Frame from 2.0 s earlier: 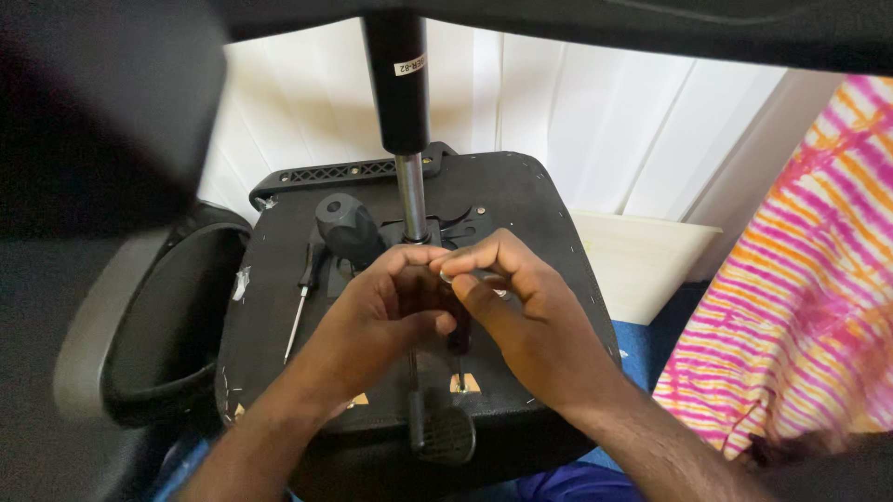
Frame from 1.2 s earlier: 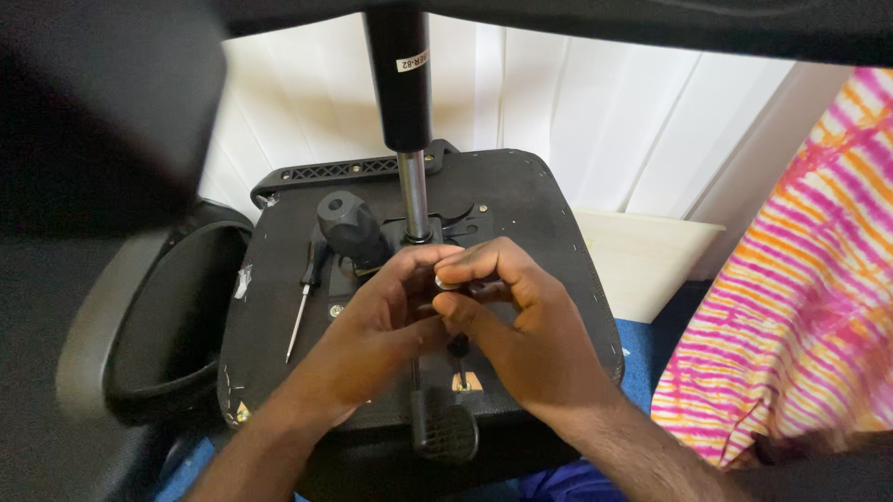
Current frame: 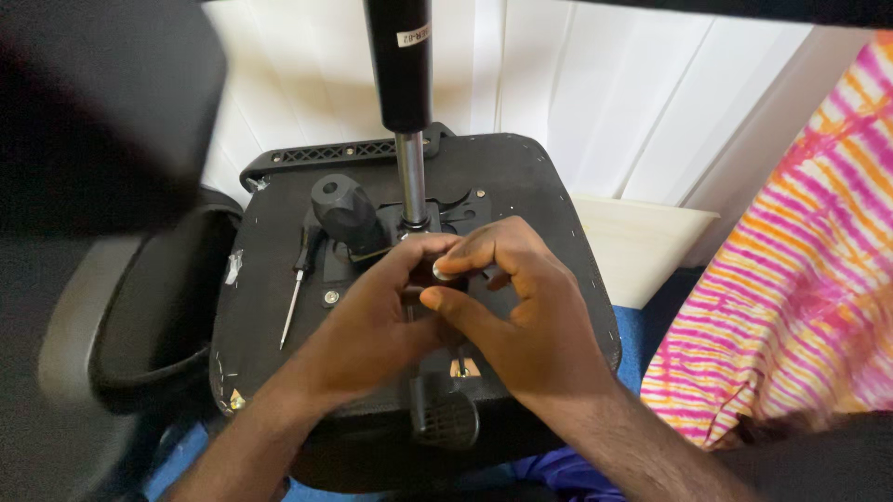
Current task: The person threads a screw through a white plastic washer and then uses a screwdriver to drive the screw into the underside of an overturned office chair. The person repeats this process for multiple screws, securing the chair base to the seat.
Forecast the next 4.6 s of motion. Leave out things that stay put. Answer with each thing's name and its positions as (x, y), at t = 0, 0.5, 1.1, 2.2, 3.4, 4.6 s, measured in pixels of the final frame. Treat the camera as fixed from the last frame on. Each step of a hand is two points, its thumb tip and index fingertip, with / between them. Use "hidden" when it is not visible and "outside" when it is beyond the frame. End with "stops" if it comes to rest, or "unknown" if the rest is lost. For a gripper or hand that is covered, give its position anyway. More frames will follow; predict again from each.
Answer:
dark red screwdriver with metal cap: (453, 321) (452, 320) (437, 330) (449, 323) (457, 324) (446, 322)
left hand: (472, 320)/(472, 248) (447, 311)/(462, 246) (462, 323)/(459, 262) (458, 316)/(462, 256) (462, 320)/(455, 288) (444, 314)/(441, 282)
right hand: (432, 298)/(451, 270) (455, 288)/(439, 271) (412, 313)/(435, 285) (450, 279)/(449, 263) (445, 288)/(455, 251) (429, 292)/(444, 255)

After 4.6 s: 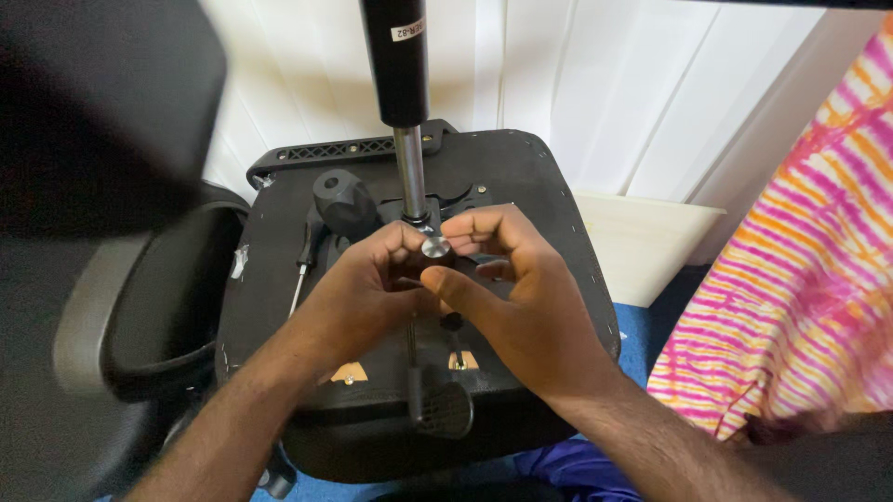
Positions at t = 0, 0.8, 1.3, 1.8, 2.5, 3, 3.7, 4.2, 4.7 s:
left hand: (447, 300)/(444, 269) (456, 295)/(478, 267) (453, 305)/(455, 279) (470, 308)/(457, 277) (450, 300)/(470, 276) (452, 299)/(449, 265) (450, 299)/(464, 248) (461, 299)/(464, 251) (474, 307)/(474, 263)
right hand: (430, 275)/(446, 240) (467, 253)/(455, 243) (450, 267)/(441, 246) (432, 279)/(451, 253) (464, 260)/(445, 263) (441, 278)/(460, 225) (446, 262)/(440, 255) (438, 270)/(445, 240) (423, 278)/(445, 258)

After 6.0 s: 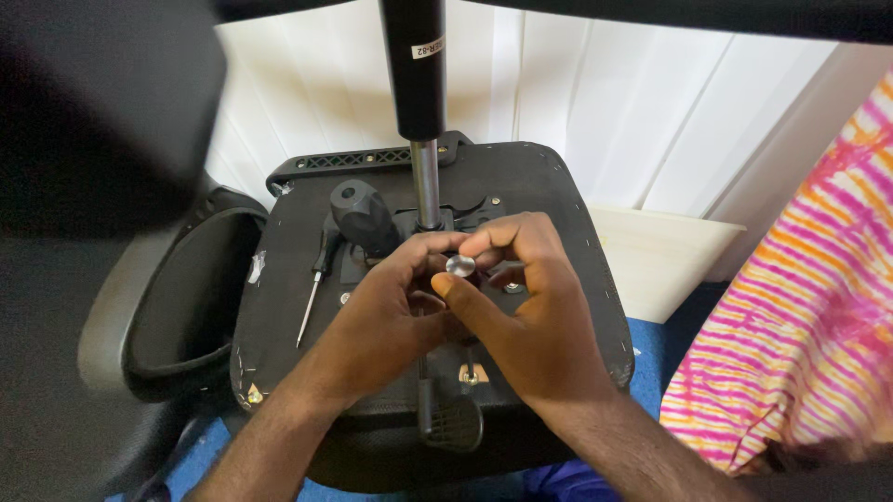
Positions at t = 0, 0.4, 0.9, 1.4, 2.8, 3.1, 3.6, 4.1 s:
left hand: (475, 317)/(471, 245) (456, 317)/(459, 227) (451, 308)/(471, 237) (474, 313)/(480, 258) (466, 315)/(455, 284) (471, 326)/(462, 295) (450, 305)/(469, 264) (461, 320)/(466, 276)
right hand: (445, 280)/(470, 251) (459, 276)/(456, 261) (467, 272)/(448, 262) (435, 293)/(454, 260) (434, 300)/(456, 266) (443, 289)/(463, 276) (473, 274)/(462, 267) (454, 292)/(445, 268)

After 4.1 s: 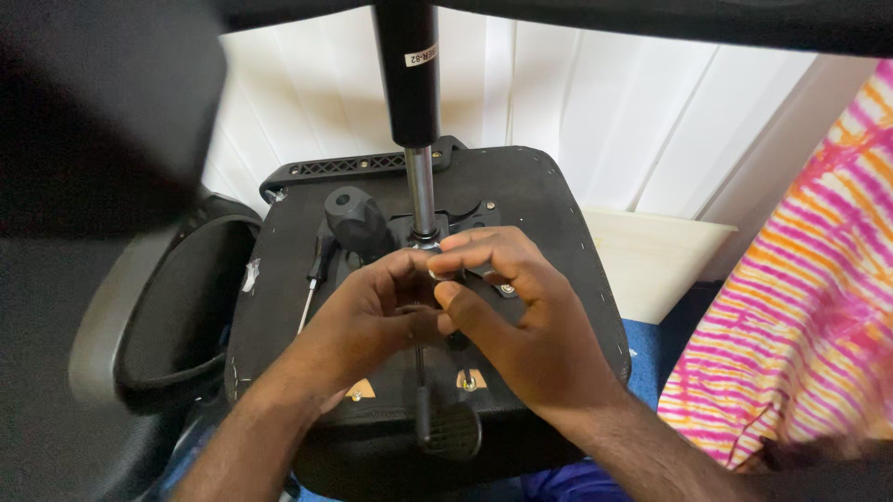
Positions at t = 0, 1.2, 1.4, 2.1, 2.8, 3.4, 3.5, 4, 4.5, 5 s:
left hand: (455, 323)/(460, 278) (444, 318)/(463, 248) (442, 315)/(468, 249) (476, 329)/(482, 257) (448, 316)/(467, 251) (458, 315)/(465, 261) (459, 321)/(465, 263) (457, 329)/(471, 245) (455, 316)/(460, 253) (474, 325)/(472, 268)
right hand: (448, 295)/(439, 270) (454, 290)/(442, 270) (462, 295)/(443, 280) (432, 306)/(456, 287) (458, 289)/(448, 279) (434, 305)/(447, 277) (432, 310)/(448, 279) (452, 292)/(448, 274) (459, 296)/(449, 279) (425, 309)/(453, 277)

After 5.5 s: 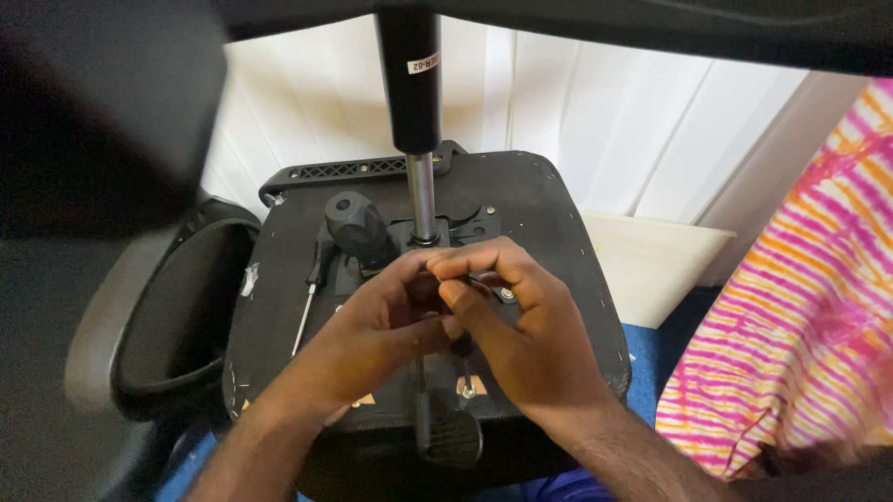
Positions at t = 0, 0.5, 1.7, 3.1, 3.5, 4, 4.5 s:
left hand: (460, 327)/(471, 263) (457, 319)/(466, 245) (449, 323)/(470, 292) (438, 315)/(461, 244) (448, 322)/(458, 251) (483, 339)/(483, 266) (445, 331)/(466, 250)
right hand: (450, 293)/(445, 277) (447, 303)/(444, 280) (457, 297)/(446, 285) (453, 296)/(450, 291) (444, 303)/(447, 284) (432, 309)/(471, 282) (445, 311)/(437, 297)

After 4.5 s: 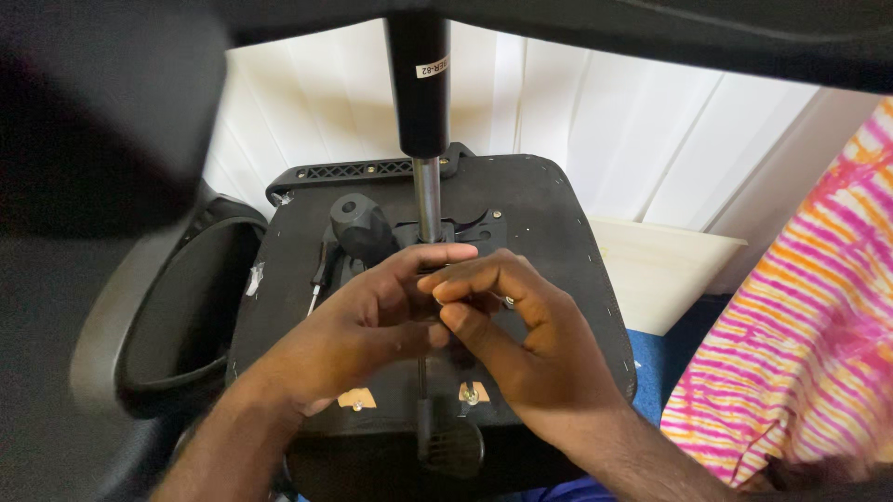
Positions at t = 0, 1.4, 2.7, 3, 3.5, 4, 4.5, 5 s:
left hand: (452, 336)/(474, 255) (454, 331)/(477, 256) (462, 333)/(480, 249) (467, 333)/(474, 258) (477, 338)/(484, 261) (468, 334)/(472, 263) (460, 335)/(475, 252) (476, 333)/(477, 263)
right hand: (452, 316)/(444, 301) (469, 296)/(461, 291) (469, 299)/(457, 282) (450, 321)/(462, 286) (445, 317)/(460, 299) (441, 326)/(460, 295) (470, 304)/(462, 291) (444, 308)/(464, 277)

